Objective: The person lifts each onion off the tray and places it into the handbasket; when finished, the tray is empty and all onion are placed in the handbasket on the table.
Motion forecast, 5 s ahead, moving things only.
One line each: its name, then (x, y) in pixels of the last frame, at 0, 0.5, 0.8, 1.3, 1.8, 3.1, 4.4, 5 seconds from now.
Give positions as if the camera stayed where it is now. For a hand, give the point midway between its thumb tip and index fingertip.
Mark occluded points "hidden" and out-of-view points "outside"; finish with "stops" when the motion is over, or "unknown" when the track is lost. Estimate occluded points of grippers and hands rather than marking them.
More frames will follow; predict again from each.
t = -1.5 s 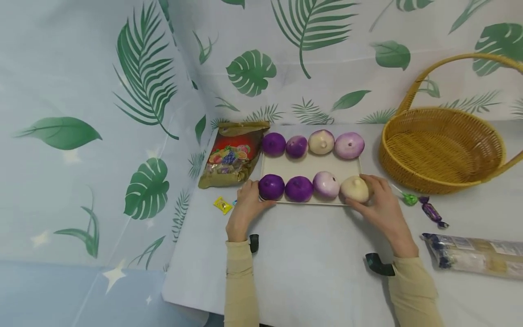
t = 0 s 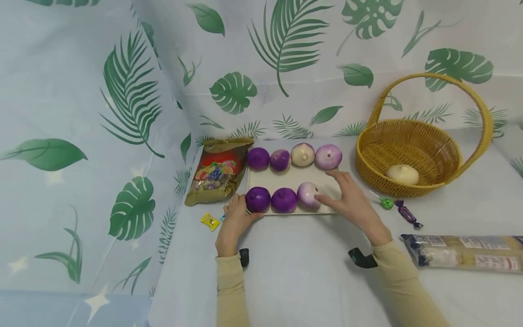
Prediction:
pale lilac onion: (309, 194) (309, 193) (329, 178) (385, 155) (383, 149) stops
purple onion: (284, 200) (284, 200) (284, 200) (284, 200) (284, 200) (298, 189) (378, 162) (378, 162)
right hand: (332, 184) (316, 191) (335, 176) (391, 152) (392, 152) (304, 187) (347, 164) (268, 196)

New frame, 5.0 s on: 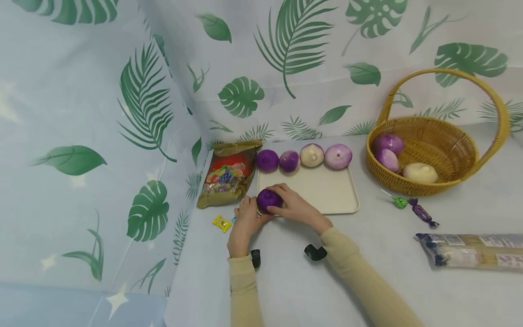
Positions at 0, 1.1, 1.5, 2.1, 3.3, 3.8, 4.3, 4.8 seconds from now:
purple onion: (269, 201) (360, 152) (415, 148) (433, 145) stops
large lilac onion: (338, 156) (338, 156) (338, 156) (338, 156) (335, 161) (350, 155) (412, 142) (412, 148)
right hand: (277, 197) (369, 151) (425, 144) (380, 150) (346, 158) (365, 152) (427, 138) (418, 139)

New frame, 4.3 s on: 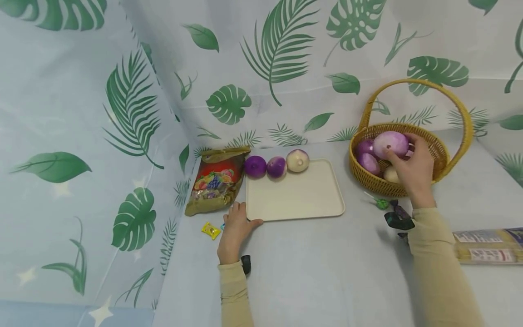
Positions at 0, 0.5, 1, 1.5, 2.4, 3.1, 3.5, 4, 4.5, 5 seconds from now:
large lilac onion: (390, 145) (389, 151) (392, 156) stops
white onion with purple rim: (297, 161) (297, 161) (297, 161) (296, 160) (339, 145) (407, 158) (421, 166) stops
small purple onion: (276, 166) (276, 166) (276, 166) (276, 166) (276, 166) (276, 166) (276, 166) (276, 166) (276, 166) (296, 156)
right hand: (403, 142) (395, 143) (326, 152) (305, 156) (351, 141) (430, 132) (402, 139) (319, 161) (284, 164) (304, 155)

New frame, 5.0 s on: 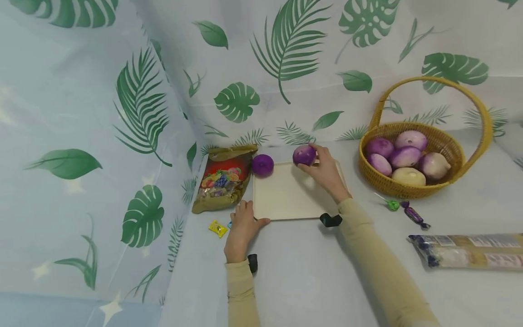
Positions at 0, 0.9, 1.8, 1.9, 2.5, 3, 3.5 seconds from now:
small purple onion: (304, 155) (435, 136) (436, 145) stops
deep purple onion: (262, 165) (262, 165) (262, 165) (262, 165) (261, 165) (287, 161) (353, 149)
right hand: (313, 155) (445, 129) (320, 152) (300, 158) (269, 160) (296, 155) (365, 141)

